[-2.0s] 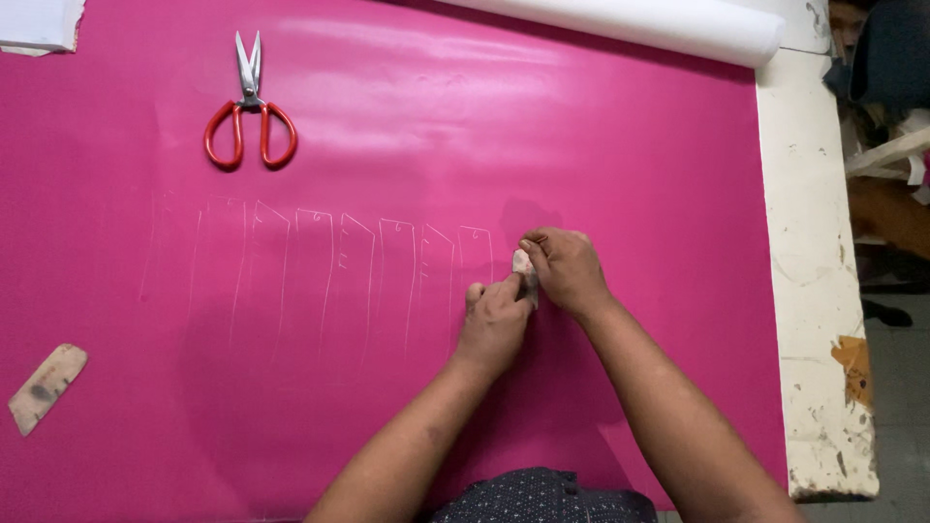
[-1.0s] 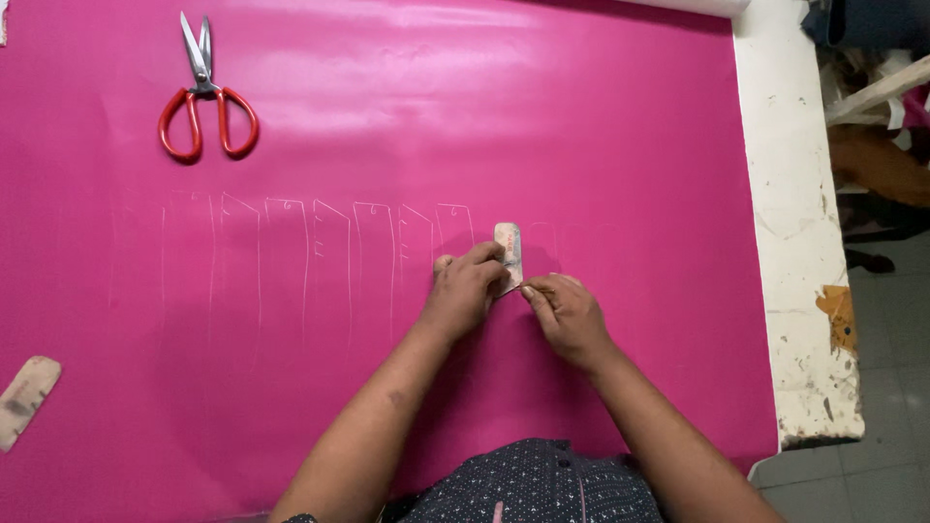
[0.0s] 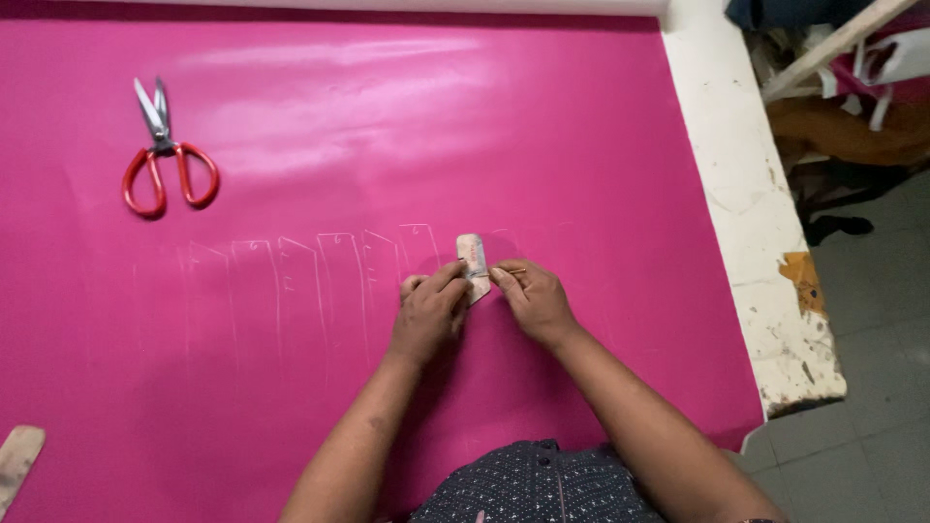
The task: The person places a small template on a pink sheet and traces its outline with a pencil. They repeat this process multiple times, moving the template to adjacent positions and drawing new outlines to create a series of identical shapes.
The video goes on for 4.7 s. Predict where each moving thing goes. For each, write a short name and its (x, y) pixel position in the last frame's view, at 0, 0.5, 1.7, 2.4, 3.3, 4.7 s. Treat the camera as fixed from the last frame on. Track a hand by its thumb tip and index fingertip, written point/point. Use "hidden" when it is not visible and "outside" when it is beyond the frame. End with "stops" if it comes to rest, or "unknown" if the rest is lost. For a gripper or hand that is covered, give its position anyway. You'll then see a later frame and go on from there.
notched cardboard template with blue-grey smudges: (472, 267) (462, 280) (465, 304) stops
thin gold marking pencil: (496, 275) (599, 339) (671, 309) (581, 281) (555, 302) (651, 252)
large pink sheet: (334, 276) (349, 261) (406, 277) (383, 272) stops
left hand: (469, 299)/(469, 285) (468, 328)/(462, 290) (446, 393)/(395, 387) (401, 393)/(353, 392) (416, 395)/(367, 393) (418, 390)/(369, 388)
right hand: (500, 273)/(498, 269) (590, 350)/(598, 320) (673, 315)/(668, 299) (583, 285)/(575, 260) (559, 295)/(551, 306) (630, 260)/(631, 256)

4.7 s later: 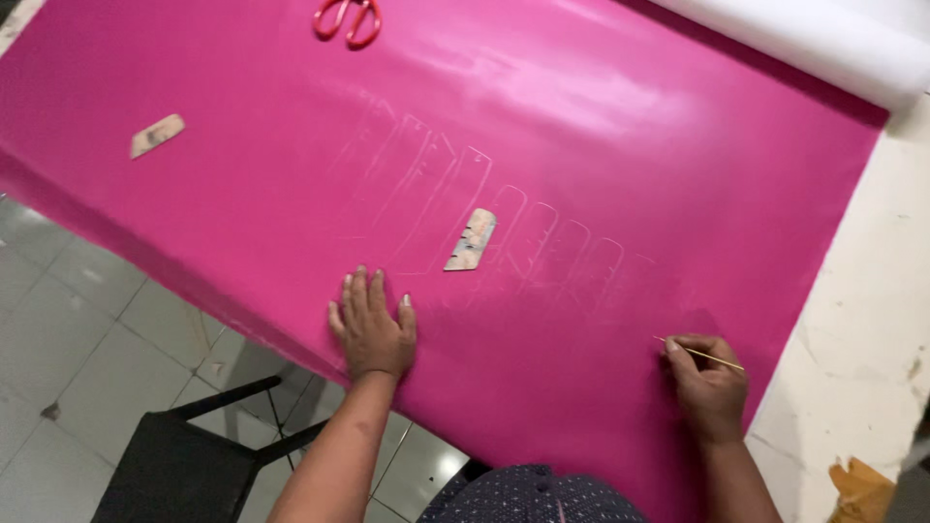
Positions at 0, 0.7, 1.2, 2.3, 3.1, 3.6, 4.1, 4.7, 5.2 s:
thin gold marking pencil: (700, 353) (706, 346) (708, 344) (692, 357) (656, 335) (655, 337) (624, 311) (617, 296) (591, 287)
right hand: (673, 344)/(677, 342) (679, 337)/(684, 335) (682, 336)/(686, 333) (665, 345)/(672, 344) (631, 325)/(635, 323) (631, 326)/(634, 326) (597, 303)/(600, 300) (588, 290)/(590, 287) (570, 282)/(574, 280)

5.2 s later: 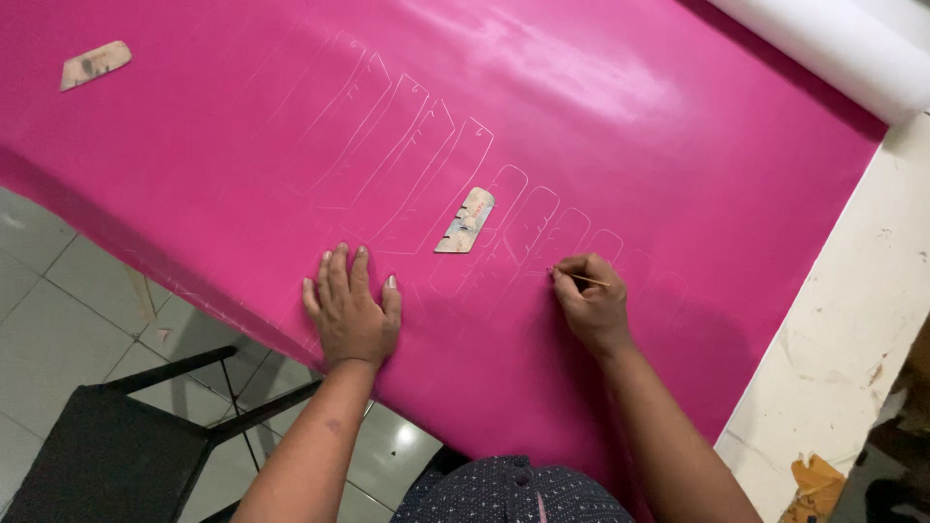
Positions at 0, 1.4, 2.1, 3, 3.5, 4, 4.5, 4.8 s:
thin gold marking pencil: (580, 278) (494, 217) (523, 229) (607, 333) (610, 319) (616, 307) (574, 327) (577, 341)
left hand: (390, 283)/(357, 250) (394, 284)/(362, 251) (394, 285)/(363, 253) (400, 264)/(376, 225) (405, 261)/(383, 216) (381, 249)/(374, 207) (356, 229)/(355, 184) (358, 231)/(356, 188)
right hand: (559, 271)/(563, 269) (478, 215)/(474, 213) (509, 229)/(510, 227) (608, 344)/(614, 321) (608, 326)/(615, 306) (611, 312)/(624, 300) (572, 331)/(592, 311) (575, 347)/(596, 326)

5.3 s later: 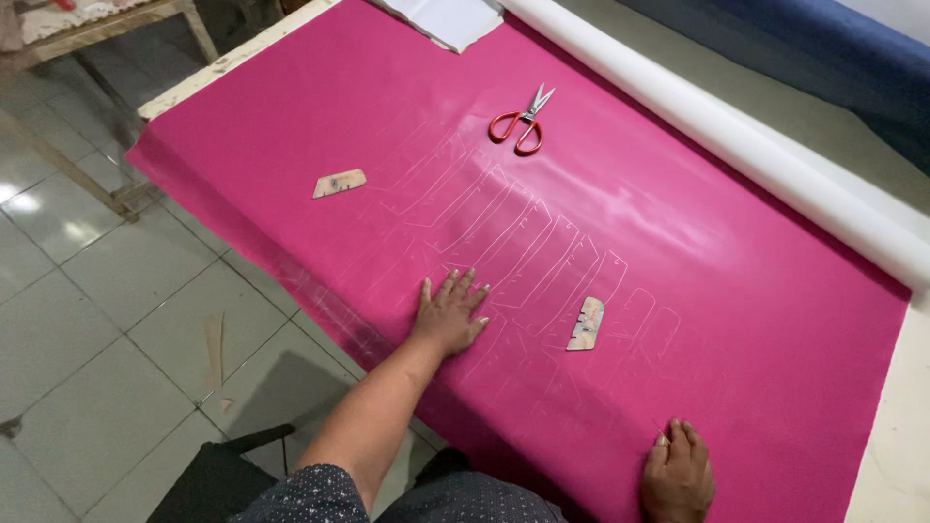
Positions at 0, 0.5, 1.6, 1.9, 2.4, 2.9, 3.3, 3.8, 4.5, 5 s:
notched tan cardboard template with dark spot: (339, 183) (339, 183) (339, 183) (386, 177) (439, 129) (468, 112) stops
thin gold marking pencil: (664, 437) (674, 436) (528, 373) (531, 376) (522, 369) (580, 398) (597, 426) (589, 430) (594, 447) (641, 446)
large pink sheet: (516, 240) (516, 240) (516, 240) (516, 240) (516, 240) (485, 227) (477, 218) (472, 212) (491, 219) (500, 217)
left hand: (487, 321)/(486, 285) (457, 295)/(460, 264) (439, 184)/(430, 151) (387, 218)/(387, 192) (429, 144)/(430, 126) (451, 288)/(463, 255) (443, 280)/(456, 249) (436, 282)/(450, 249) (448, 288)/(459, 256) (446, 289)/(457, 256)
right hand: (661, 439)/(677, 421) (660, 395)/(670, 383) (526, 373)/(540, 361) (530, 378)/(542, 365) (523, 371)/(534, 357) (580, 397)/(607, 390) (600, 425)/(631, 420) (590, 429)/(620, 422) (607, 431)/(635, 425) (645, 436)/(673, 436)

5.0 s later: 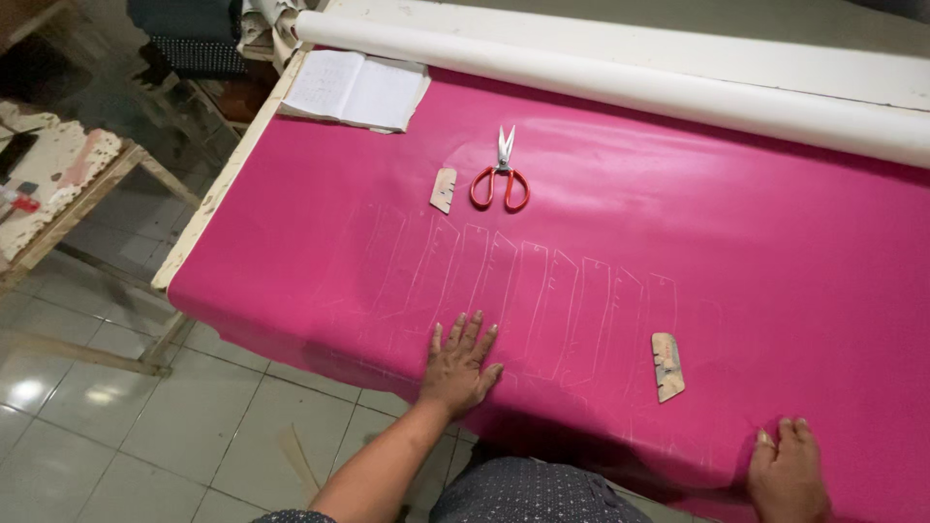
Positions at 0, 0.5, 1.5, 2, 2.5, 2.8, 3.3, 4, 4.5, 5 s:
notched cardboard template with blue-grey smudges: (667, 366) (667, 366) (667, 366) (667, 366) (667, 366) (667, 366) (667, 366) (667, 366) (676, 380) (801, 421)
thin gold marking pencil: (763, 434) (758, 438) (783, 419) (784, 408) (786, 396) (787, 389) (756, 402) (890, 423) outside outside
left hand: (500, 366)/(493, 325) (493, 365)/(487, 328) (483, 337)/(468, 301) (496, 332)/(479, 298) (506, 349)/(470, 294) (495, 350)/(458, 289) (471, 352)/(440, 291) (448, 355)/(424, 304) (652, 388)/(613, 357) (809, 480)/(770, 427)
right hand: (763, 425)/(789, 410) (762, 436)/(781, 422) (797, 385)/(819, 384) unknown

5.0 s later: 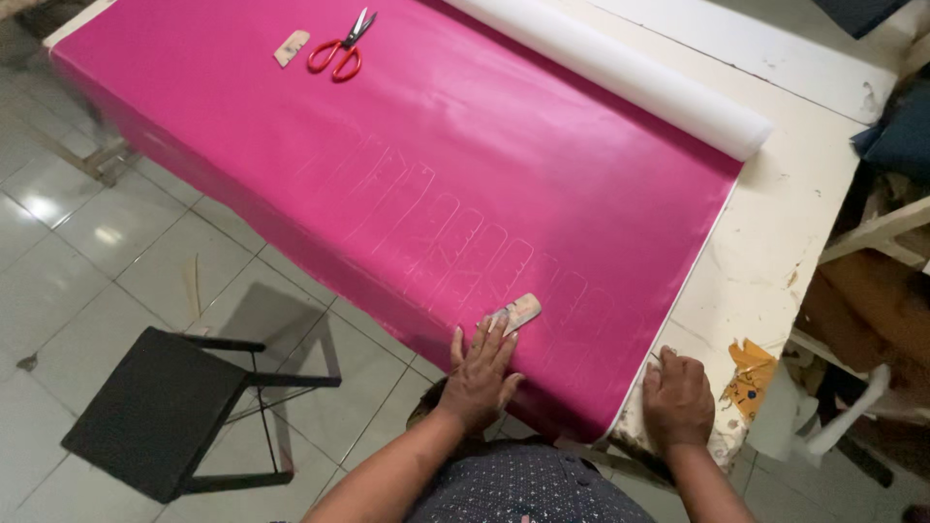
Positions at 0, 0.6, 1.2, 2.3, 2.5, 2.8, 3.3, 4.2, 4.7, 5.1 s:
notched cardboard template with blue-grey smudges: (511, 317) (513, 322) (513, 343) (656, 362) (669, 366) (669, 368) (667, 373) (658, 356) (633, 303) (628, 304)
thin gold marking pencil: (655, 359) hidden hidden hidden hidden hidden hidden (679, 355) (656, 307) (646, 323)
left hand: (520, 376)/(510, 330) (454, 306)/(437, 273) (450, 305)/(434, 274) (436, 308)/(420, 276) (438, 308)/(422, 276) (508, 349)/(510, 327) (536, 349)/(535, 318) (443, 289)/(426, 260) (571, 302)/(575, 270) (606, 310)/(624, 275)
right hand: (651, 370)/(667, 350) (662, 376)/(674, 359) (530, 357)/(523, 327) (654, 359)/(656, 370) (674, 360)/(674, 370) (674, 364)/(673, 374) (672, 371)/(676, 375) (664, 360)/(665, 359) (646, 308)/(654, 310) (639, 331)/(642, 309)

